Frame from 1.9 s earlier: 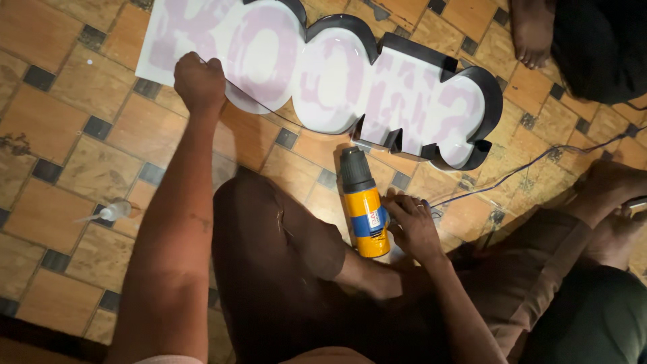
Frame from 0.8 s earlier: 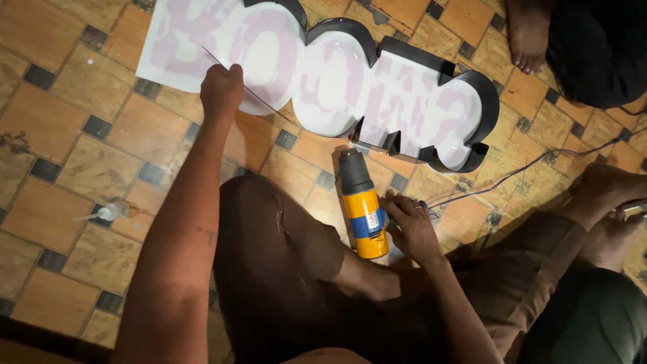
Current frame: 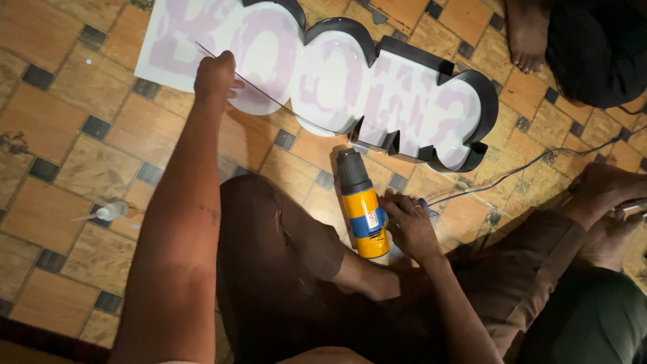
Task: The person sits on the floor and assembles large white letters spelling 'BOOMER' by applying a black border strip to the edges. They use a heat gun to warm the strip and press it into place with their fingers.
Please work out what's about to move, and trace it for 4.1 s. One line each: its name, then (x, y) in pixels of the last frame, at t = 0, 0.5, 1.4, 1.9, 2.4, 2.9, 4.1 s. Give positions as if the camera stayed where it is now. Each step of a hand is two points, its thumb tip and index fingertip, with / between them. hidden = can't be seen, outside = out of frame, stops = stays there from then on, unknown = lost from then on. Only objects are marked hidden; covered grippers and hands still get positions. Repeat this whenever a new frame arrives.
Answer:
black border strip: (273, 101) (273, 100) (272, 109) (269, 122) (268, 120) (267, 111) (272, 115)
left hand: (231, 60)/(233, 69) (230, 61)/(227, 69) (245, 116)/(247, 92) (237, 118)/(243, 117) (237, 114)/(240, 116) (232, 108)/(238, 105) (239, 100)/(258, 104)
right hand: (392, 227)/(381, 199) (392, 229)/(381, 200) (373, 150)/(373, 144) stops

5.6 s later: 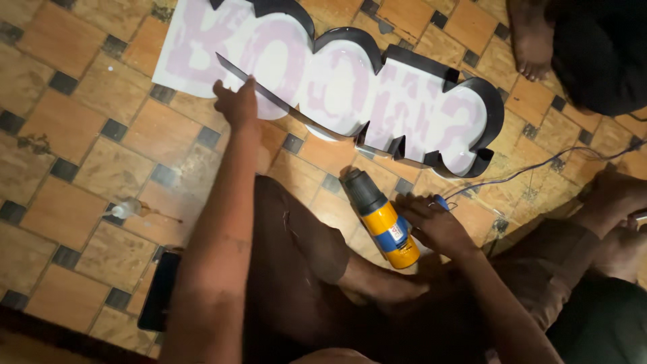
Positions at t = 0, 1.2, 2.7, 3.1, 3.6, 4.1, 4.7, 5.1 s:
yellow and black heat gun: (381, 219) (359, 210) (398, 228) stops
black border strip: (285, 107) (283, 114) (290, 139) (291, 140) (289, 139) (291, 138) (292, 135) (295, 128)
left hand: (253, 71)/(214, 74) (268, 91)/(217, 59) (270, 116)/(219, 95) (263, 116)/(211, 98) (262, 114)/(210, 98) (262, 113)/(210, 97) (262, 107)/(212, 92) (278, 103)/(236, 62)
right hand: (412, 232)/(396, 206) (393, 227)/(379, 200) (377, 140)/(368, 126) (385, 141)/(364, 136) (378, 139)/(362, 141) (375, 134)/(366, 125) (369, 132)/(372, 127) (369, 133)/(370, 126)

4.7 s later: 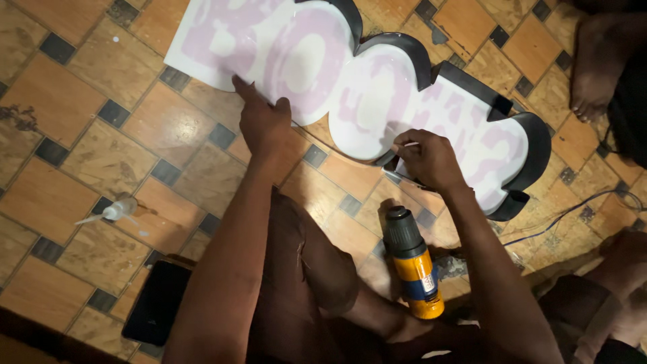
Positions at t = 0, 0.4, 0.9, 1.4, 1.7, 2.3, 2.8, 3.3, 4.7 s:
black border strip: (312, 139) (316, 133) (324, 125) (325, 123) (326, 121) (325, 116) (305, 108) (293, 98) (320, 131)
left hand: (284, 104)/(230, 77) (302, 102)/(263, 49) (315, 85)/(308, 27) (328, 82)/(331, 26) (339, 69)/(337, 28) (330, 59)/(328, 18) (292, 59)/(302, 19) (294, 50)/(289, 53) (310, 100)/(276, 41)
right hand: (396, 149)/(399, 143) (396, 150)/(398, 141) (384, 167)/(394, 142) (389, 163)/(393, 142) (391, 162)/(394, 143) (413, 186)/(422, 164) (548, 289)/(556, 279) (549, 328)/(554, 318) (420, 218)/(415, 197)

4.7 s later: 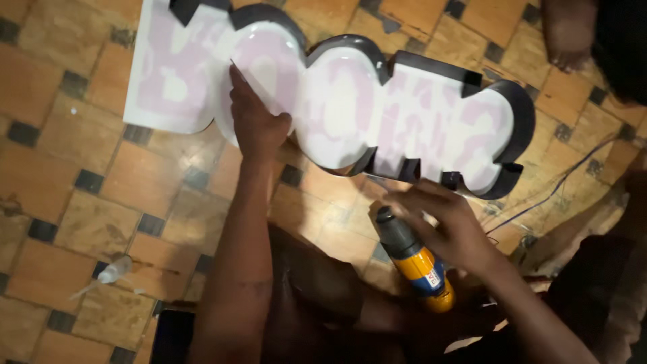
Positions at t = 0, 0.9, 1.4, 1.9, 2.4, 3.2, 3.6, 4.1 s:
black border strip: (298, 145) (298, 138) (301, 132) (301, 128) (307, 129) stops
thin metal blade: (379, 183) (379, 175) (371, 172) (343, 175) (355, 174) (373, 171) stops
left hand: (281, 116)/(232, 69) (285, 108)/(236, 57) (295, 104)/(249, 47) (295, 96)/(263, 43) (306, 100)/(278, 43) stops
right hand: (409, 216)/(399, 195) (386, 169)/(383, 161) (383, 173)/(374, 164) (362, 182)/(346, 172) (319, 158)/(316, 152) (387, 166)/(385, 157) stops

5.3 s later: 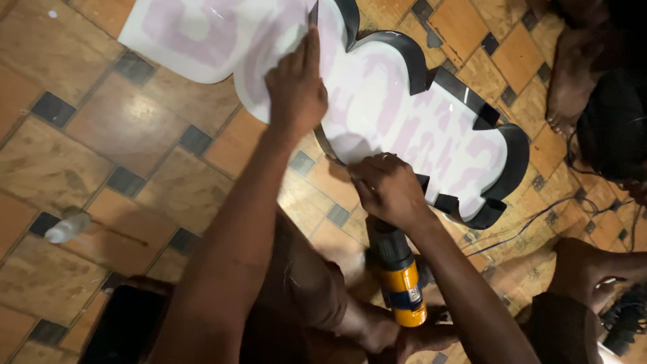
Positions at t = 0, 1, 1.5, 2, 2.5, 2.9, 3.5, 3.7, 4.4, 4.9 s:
thin metal blade: hidden hidden (378, 179) (377, 179) (377, 179) (376, 175) (375, 171) (374, 170) (388, 158) (374, 171)
right hand: (359, 182)/(351, 170) (343, 166)/(338, 156) (391, 173)/(390, 162) (336, 156)/(329, 147) (388, 170)/(385, 161) (353, 167)/(347, 156) (367, 173)/(360, 164) (392, 170)/(383, 159) (395, 169)/(390, 160) (385, 171)/(383, 164)

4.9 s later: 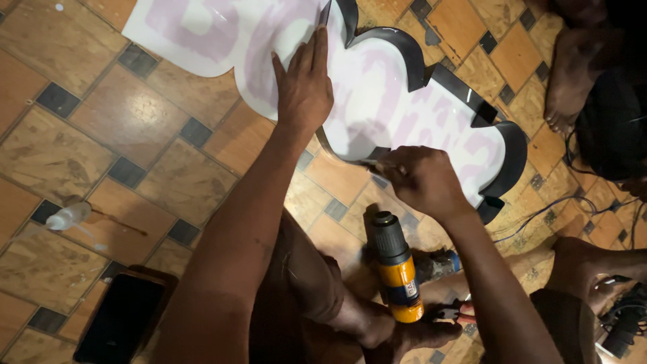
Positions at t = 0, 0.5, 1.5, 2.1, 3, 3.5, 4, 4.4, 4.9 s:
black border strip: (320, 133) (320, 133) (314, 125) (313, 125) (318, 107) (319, 109) (312, 97) (303, 88) (292, 80)
thin metal blade: (372, 166) (367, 168) (370, 128) (388, 122) (380, 178) (385, 176) hidden hidden hidden
left hand: (322, 76)/(318, 29) (322, 76)/(318, 29) (307, 63)/(299, 19) (310, 64)/(300, 25) (375, 149)/(391, 149) (373, 158)/(389, 154) (396, 106)/(405, 99) (354, 155)/(343, 165) (348, 154)/(349, 162)
right hand: (383, 166)/(381, 159) (383, 173)/(377, 166) (386, 175)/(379, 146) (386, 165)/(385, 138) (386, 170)/(389, 163) (388, 173)/(389, 165) (425, 175)/(421, 167) (409, 168)/(408, 162) (346, 168)/(342, 164)

